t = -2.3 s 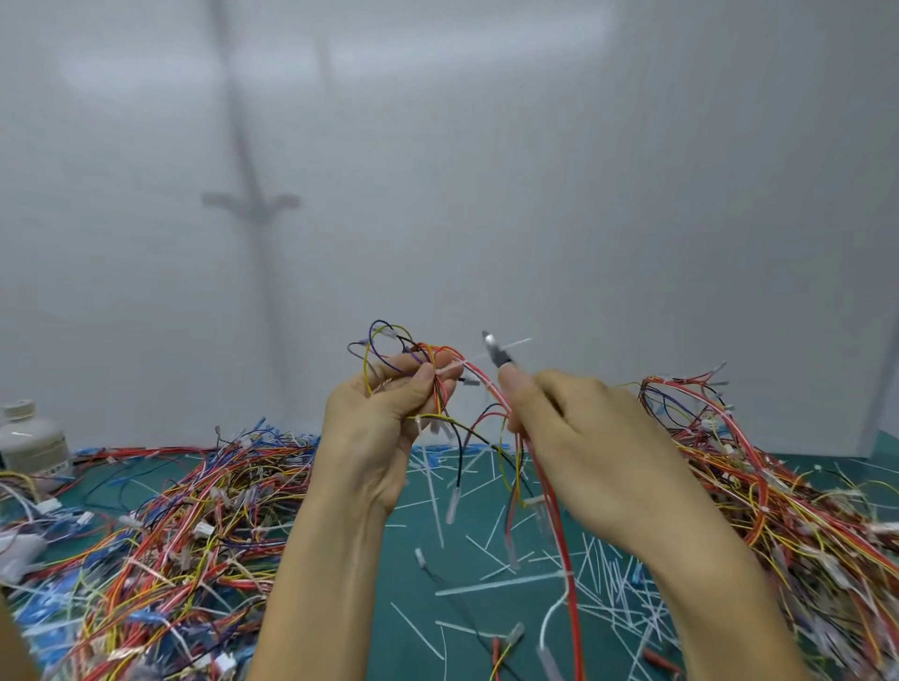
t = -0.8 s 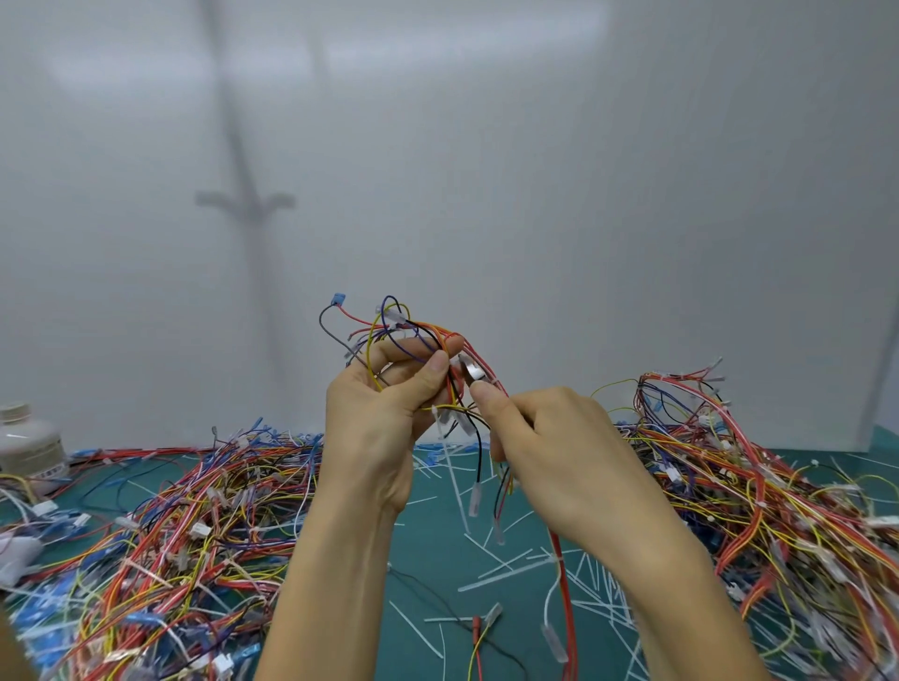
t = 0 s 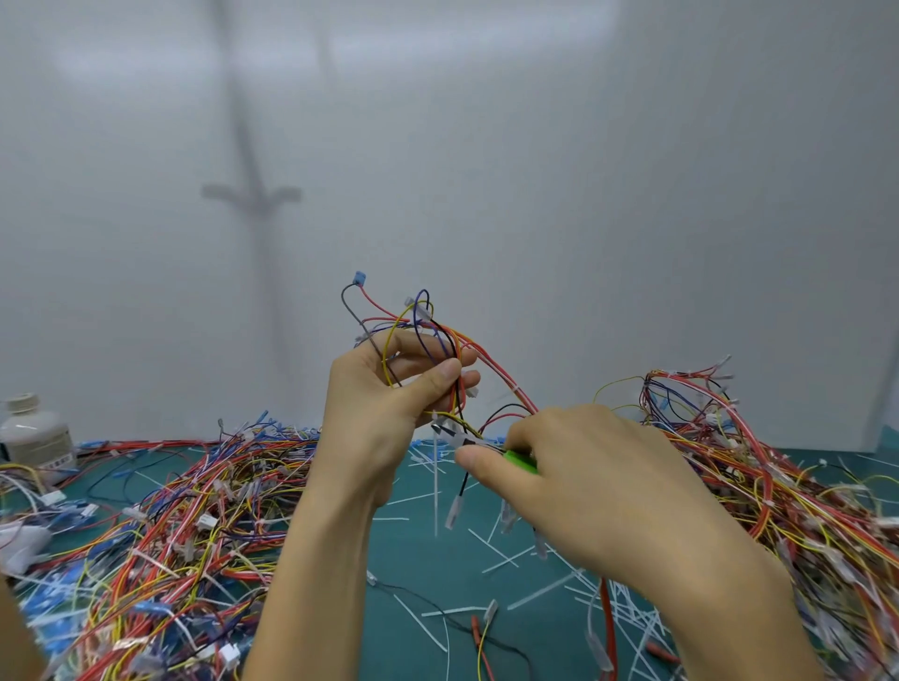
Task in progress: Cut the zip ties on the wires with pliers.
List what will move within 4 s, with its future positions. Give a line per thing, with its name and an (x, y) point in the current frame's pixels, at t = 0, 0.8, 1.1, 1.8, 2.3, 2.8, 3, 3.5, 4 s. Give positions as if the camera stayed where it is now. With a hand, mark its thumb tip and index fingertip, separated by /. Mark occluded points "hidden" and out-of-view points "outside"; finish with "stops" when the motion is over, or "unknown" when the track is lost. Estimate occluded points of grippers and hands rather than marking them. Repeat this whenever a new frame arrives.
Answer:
green-handled cutting pliers: (514, 458) (519, 455) (480, 429) (496, 414) (498, 398) (512, 433) (465, 406) (500, 421) (500, 426)
red and multicolored wire harness: (514, 389) (532, 392) (523, 391) (429, 451) (440, 443) (441, 435) stops
left hand: (456, 366)/(450, 351) (477, 371)/(471, 357) (455, 361)/(450, 348) (423, 324)/(417, 329) (433, 319)/(410, 320) (444, 346)/(403, 325) (427, 334)/(387, 323) stops
right hand: (446, 441)/(536, 475) (452, 445)/(528, 469) (456, 429)/(539, 472) (438, 404)/(438, 453) (422, 428)/(431, 433) (477, 360)/(475, 445) (468, 391)/(479, 480) (452, 385)/(506, 443) (445, 392)/(510, 450)

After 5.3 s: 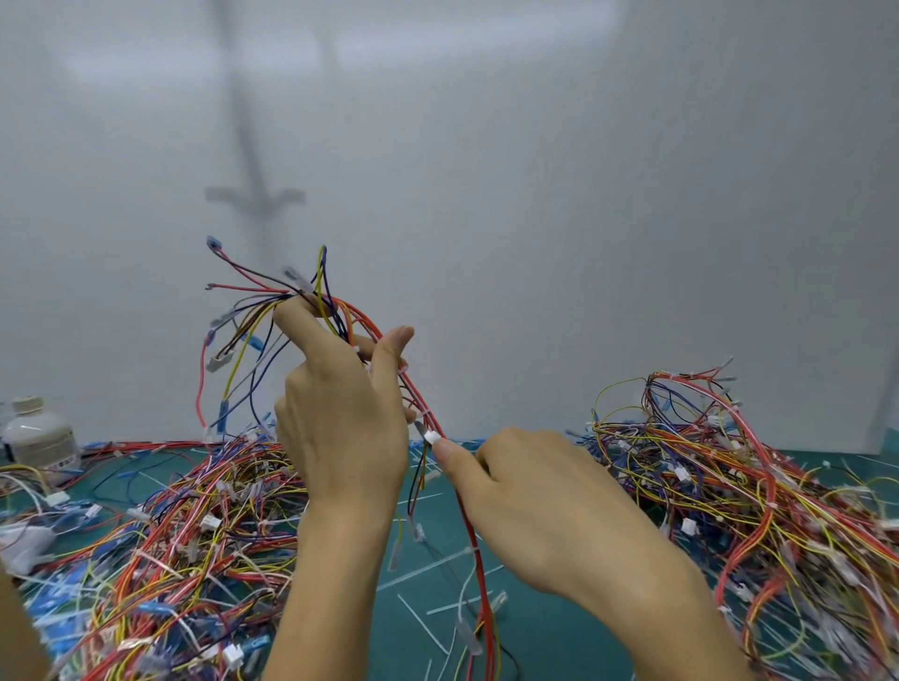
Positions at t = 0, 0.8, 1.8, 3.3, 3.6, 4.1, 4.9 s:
green-handled cutting pliers: (434, 440) (441, 438) (449, 425) (538, 399) (549, 404) (551, 397) (501, 490)
red and multicolored wire harness: (428, 418) (434, 417) (436, 408) (489, 431) (454, 410) (421, 382) (414, 357)
left hand: (401, 315)/(331, 321) (404, 322)/(339, 329) (400, 327)/(340, 336) (513, 453)/(491, 453) (462, 415)/(465, 417) (434, 383)/(439, 369) (447, 385)/(416, 337)
right hand: (430, 424)/(500, 497) (441, 426)/(510, 491) (442, 419)/(517, 487) (481, 392)/(479, 392) (500, 394)/(484, 396) (500, 378)/(494, 420) (461, 423)/(493, 496)

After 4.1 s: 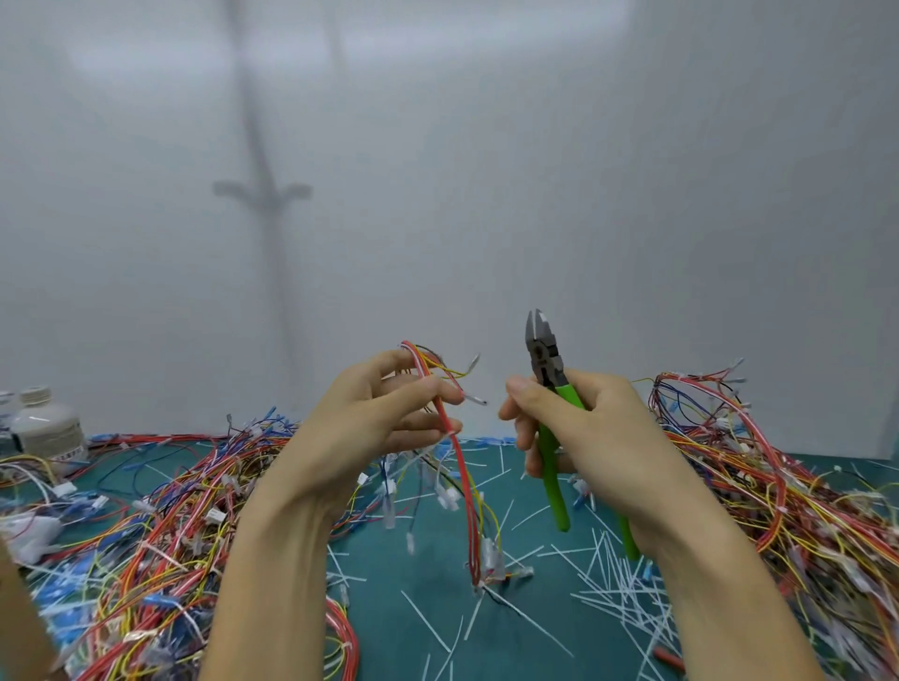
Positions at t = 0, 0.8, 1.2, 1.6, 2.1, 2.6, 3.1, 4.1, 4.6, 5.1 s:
green-handled cutting pliers: (560, 396) (504, 490) (475, 439) (478, 438) (476, 431) (504, 386) (558, 403) (590, 381) (484, 416) (492, 412)
red and multicolored wire harness: (428, 379) (421, 354) (426, 356) (428, 357) (428, 356) (409, 356) (444, 351) (421, 332) (388, 328) (390, 324)
left hand: (442, 380)/(446, 366) (454, 382)/(423, 333) (463, 383)/(440, 358) (464, 381)/(436, 359) (463, 381)/(438, 363) (457, 390)/(422, 353) (456, 364)/(439, 341) (493, 432)/(421, 325) (455, 381)/(356, 338) (456, 373)/(356, 338)
right hand: (509, 376)/(502, 418) (469, 420)/(499, 495) (476, 416)/(506, 488) (481, 415)/(514, 480) (478, 407)/(505, 482) (497, 375)/(527, 457) (487, 411)/(489, 423) (541, 345)/(517, 385) (492, 400)/(519, 462) (498, 391)/(520, 460)

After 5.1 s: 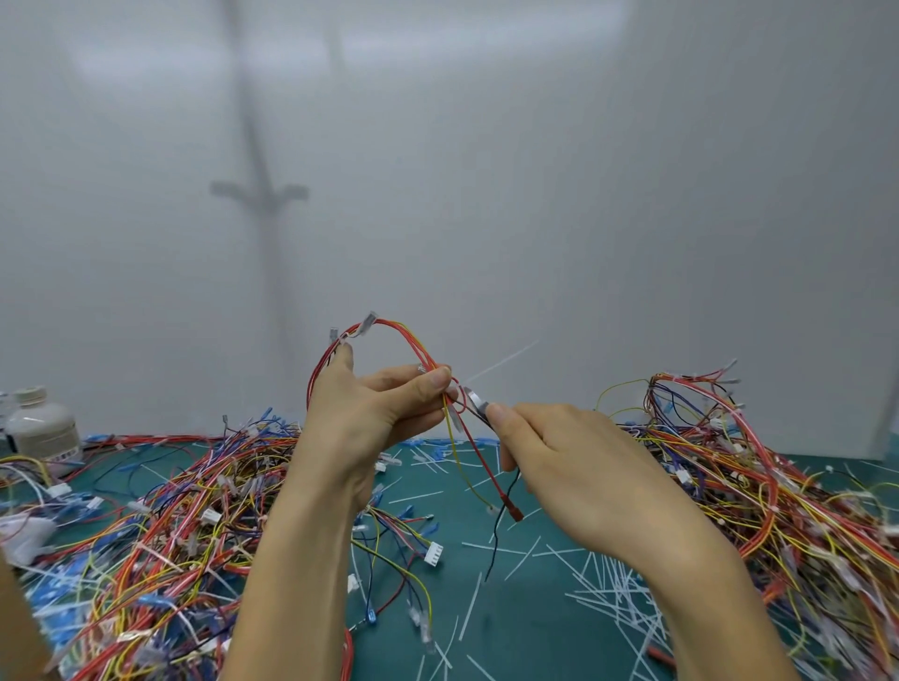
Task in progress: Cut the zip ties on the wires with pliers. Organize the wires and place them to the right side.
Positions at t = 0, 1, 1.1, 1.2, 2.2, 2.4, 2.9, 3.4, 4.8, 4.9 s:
green-handled cutting pliers: (483, 411) (503, 408) (502, 442) (501, 476) (534, 571) stops
red and multicolored wire harness: (385, 324) (386, 316) (401, 313) (421, 328) (477, 403) (549, 441) (547, 475) (458, 493) (578, 465) (579, 462)
left hand: (450, 373)/(352, 339) (454, 407)/(372, 317) (463, 413)/(404, 310) (467, 382)/(435, 324) (466, 444)/(525, 391) (473, 478)/(555, 483) (412, 391)/(446, 410) (469, 434)/(468, 428) (484, 453)/(502, 418) (505, 447)/(502, 418)
right hand: (492, 391)/(513, 460) (506, 398)/(522, 465) (503, 436)/(539, 489) (501, 468)/(534, 503) (530, 377)/(467, 419) (544, 378)/(496, 398) (499, 402)/(453, 433) (456, 458)/(466, 511) (555, 331)/(536, 317) (572, 329)/(546, 313)

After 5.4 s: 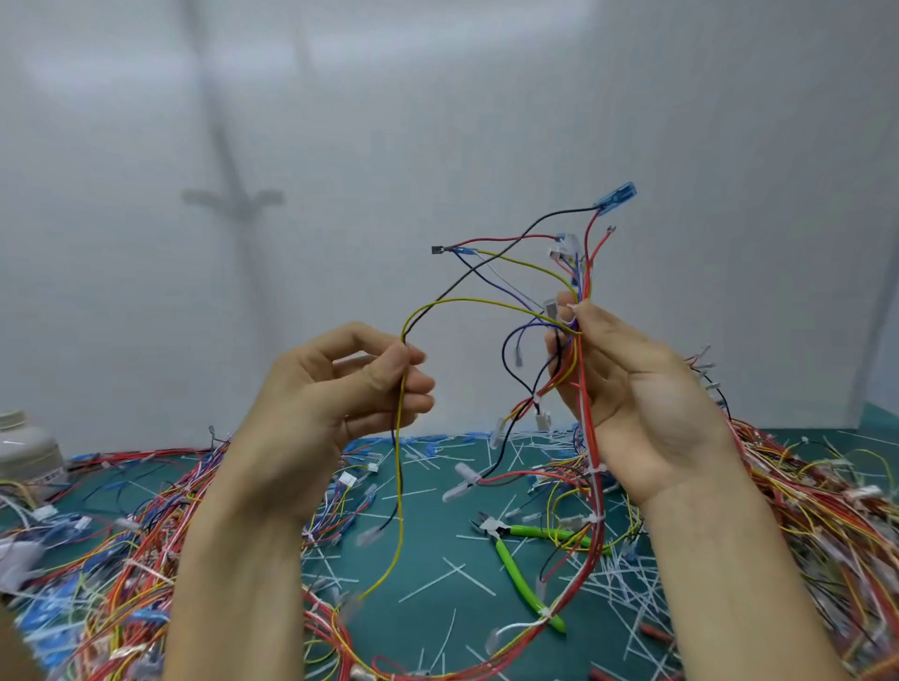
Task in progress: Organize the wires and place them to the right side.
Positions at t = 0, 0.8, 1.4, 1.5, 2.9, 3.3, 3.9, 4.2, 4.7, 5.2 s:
red and multicolored wire harness: (590, 442) (554, 437) (456, 410) (447, 409) (432, 299) (468, 283) (472, 293) (585, 327) (678, 378) (699, 413)
left hand: (420, 361)/(420, 365) (542, 446)/(520, 390) (408, 334)/(410, 338) (381, 321)/(392, 329) unknown
right hand: (576, 309)/(555, 304) (552, 307)/(541, 293) (465, 450)/(452, 417) (454, 476)/(441, 470) (535, 339)/(506, 331) (582, 313)/(559, 298) (599, 333)/(557, 334) (663, 400)/(648, 412) (665, 416)/(663, 384) (652, 449)/(641, 429)

